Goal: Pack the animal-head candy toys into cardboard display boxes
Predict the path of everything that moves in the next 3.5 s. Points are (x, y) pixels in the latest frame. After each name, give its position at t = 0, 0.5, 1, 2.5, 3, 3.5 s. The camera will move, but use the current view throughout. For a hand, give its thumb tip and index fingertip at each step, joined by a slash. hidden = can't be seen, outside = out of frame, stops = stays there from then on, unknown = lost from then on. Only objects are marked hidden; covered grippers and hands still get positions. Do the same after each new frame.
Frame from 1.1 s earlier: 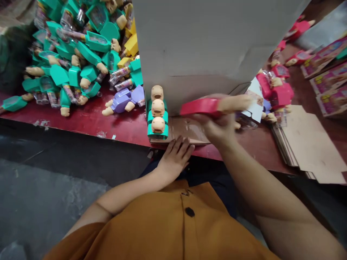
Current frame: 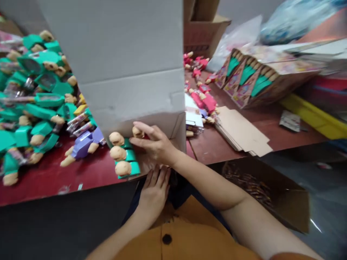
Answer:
red animal-head candy toy: hidden (212, 100) (185, 146) (145, 150) stops
red animal-head candy toy: hidden hidden hidden hidden (193, 165) (231, 131)
left hand: (168, 181)/(170, 169) (167, 176)/(171, 165) (169, 177)/(171, 166) (180, 195)/(179, 183) (180, 203)/(176, 197) (176, 177)/(178, 167)
right hand: (144, 143)/(132, 142) (211, 104)/(216, 103) (174, 154)/(176, 154) unknown

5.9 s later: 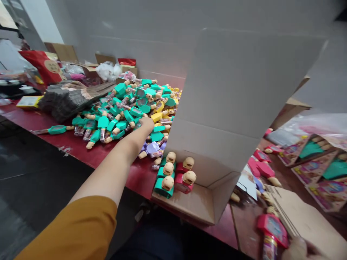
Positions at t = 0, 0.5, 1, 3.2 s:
yellow animal-head candy toy: (156, 117) (136, 127) (266, 235) (208, 176)
left hand: (155, 123)/(152, 120) (134, 130)/(132, 123) (214, 247)/(220, 221) (172, 234)/(168, 209)

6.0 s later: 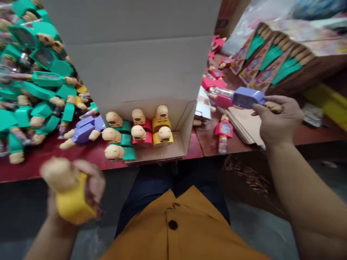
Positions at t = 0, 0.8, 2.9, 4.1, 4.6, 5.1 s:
red animal-head candy toy: (224, 129) (224, 129) (224, 129) hidden (289, 108) (187, 129)
yellow animal-head candy toy: hidden (157, 199) (202, 198) (170, 146) stops
purple animal-head candy toy: (248, 97) (179, 153) (150, 153) stops
right hand: (251, 106)/(266, 101) (176, 163)/(179, 150) (209, 196)/(198, 179) unknown

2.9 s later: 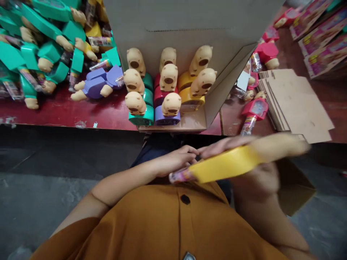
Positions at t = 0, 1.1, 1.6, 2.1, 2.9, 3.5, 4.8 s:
red animal-head candy toy: (255, 109) hidden outside (220, 86) (219, 82) (215, 71) (220, 63)
yellow animal-head candy toy: (228, 163) (193, 105) stops
red animal-head candy toy: hidden hidden hidden hidden outside outside (281, 33)
left hand: (189, 151)/(193, 157) (217, 97)/(220, 84) (231, 80)/(220, 60) (219, 77)/(220, 54) (213, 78)/(213, 54) (209, 76)/(210, 55) (210, 72)/(220, 52)

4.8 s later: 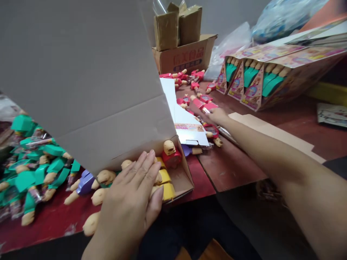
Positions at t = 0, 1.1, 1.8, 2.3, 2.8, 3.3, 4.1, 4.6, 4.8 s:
printed cardboard display box: (117, 126) (117, 126) (117, 126) (117, 126) (117, 126) (117, 126) (117, 126) (173, 206) (173, 246)
red animal-head candy toy: (210, 108) (215, 175) (175, 164) (179, 167) (179, 167) (179, 167) (179, 167) hidden hidden
red animal-head candy toy: hidden hidden (210, 147) (215, 130) outside (204, 203) (182, 190) hidden hidden
left hand: (156, 183)/(160, 162) (141, 250)/(148, 227) (148, 209)/(146, 176) (143, 205)/(143, 183) outside/(238, 245) (143, 251)/(138, 255) (115, 204)/(117, 194) (10, 176)/(83, 174) (86, 254)/(90, 205)
right hand: (196, 112)/(201, 116) (223, 171)/(226, 172) (172, 169)/(171, 160) (223, 139)/(224, 140) outside/(292, 252) (229, 184)/(234, 189) (218, 184)/(197, 156) (189, 122)/(171, 141) (204, 205)/(205, 167)

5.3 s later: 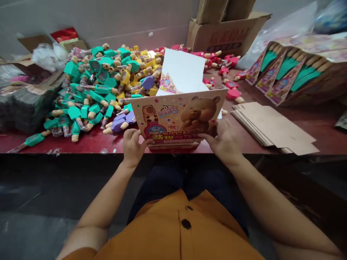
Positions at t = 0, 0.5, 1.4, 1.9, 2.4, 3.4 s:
printed cardboard display box: (179, 119) (179, 119) (188, 118) (186, 121) (178, 117) (177, 115)
left hand: (150, 136)/(143, 134) (176, 148)/(178, 144) (152, 142)/(150, 144) (153, 143)/(151, 146) (164, 101)/(167, 86) (148, 138)/(147, 138)
right hand: (198, 131)/(208, 129) (196, 133)/(205, 133) (198, 136)/(207, 141) (196, 137)/(201, 140) (195, 113)/(192, 93) (152, 126)/(141, 107)

